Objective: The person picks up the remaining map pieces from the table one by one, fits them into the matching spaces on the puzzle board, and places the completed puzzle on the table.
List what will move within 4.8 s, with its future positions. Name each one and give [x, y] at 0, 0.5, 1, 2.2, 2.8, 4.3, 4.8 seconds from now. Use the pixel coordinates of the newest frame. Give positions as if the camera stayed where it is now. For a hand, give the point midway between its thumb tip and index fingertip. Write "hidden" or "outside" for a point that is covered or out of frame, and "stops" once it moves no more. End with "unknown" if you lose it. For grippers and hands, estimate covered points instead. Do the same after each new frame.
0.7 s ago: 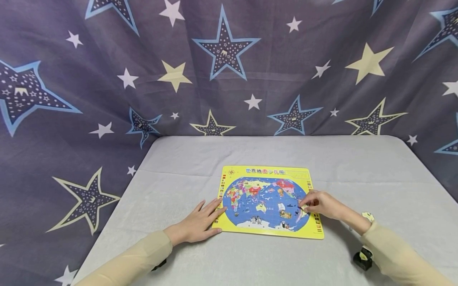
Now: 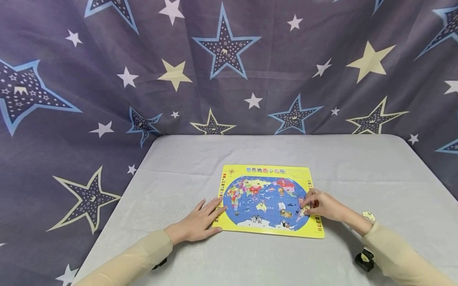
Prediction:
right hand: [296, 210] [300, 211] [301, 210] [322, 205] [338, 209] [341, 215] [341, 215]

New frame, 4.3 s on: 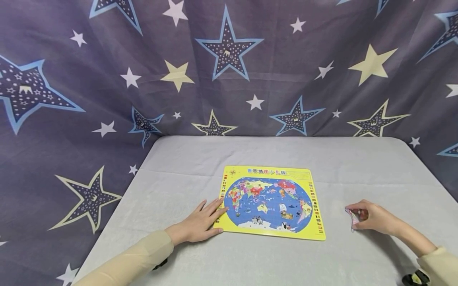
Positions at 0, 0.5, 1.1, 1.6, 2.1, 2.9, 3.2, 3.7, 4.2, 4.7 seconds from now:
long pink map piece: [353, 218] [354, 218] [353, 221] [349, 219] [336, 215] [317, 211] [311, 211] [306, 211] stops
right hand: [342, 217] [343, 217] [345, 214] [338, 209] [326, 207] [311, 202] [308, 202] [302, 202] [299, 202] [297, 203]

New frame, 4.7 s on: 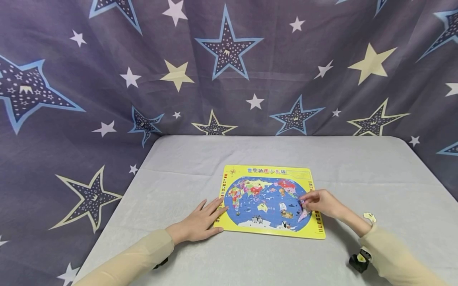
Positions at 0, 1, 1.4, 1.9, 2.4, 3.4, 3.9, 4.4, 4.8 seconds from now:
right hand: [297, 202] [295, 204] [296, 204] [295, 207] [295, 207] [301, 205] [317, 206] [335, 206] [346, 208]

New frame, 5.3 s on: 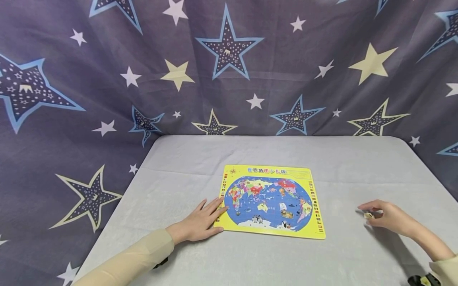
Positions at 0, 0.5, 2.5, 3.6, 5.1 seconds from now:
pale yellow Australia map piece: [369, 216] [369, 216] [369, 215] [357, 210] [303, 199]
right hand: [356, 215] [359, 216] [360, 217] [350, 208] [298, 198]

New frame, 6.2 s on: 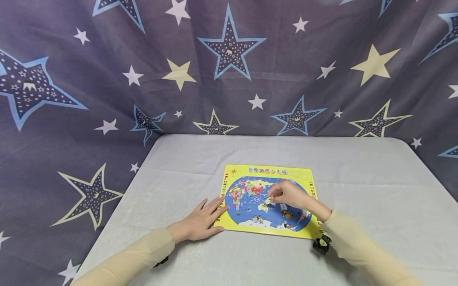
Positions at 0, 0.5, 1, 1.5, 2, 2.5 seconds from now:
pale yellow Australia map piece: [270, 201] [264, 204] stops
right hand: [264, 199] [259, 202] [256, 204] stops

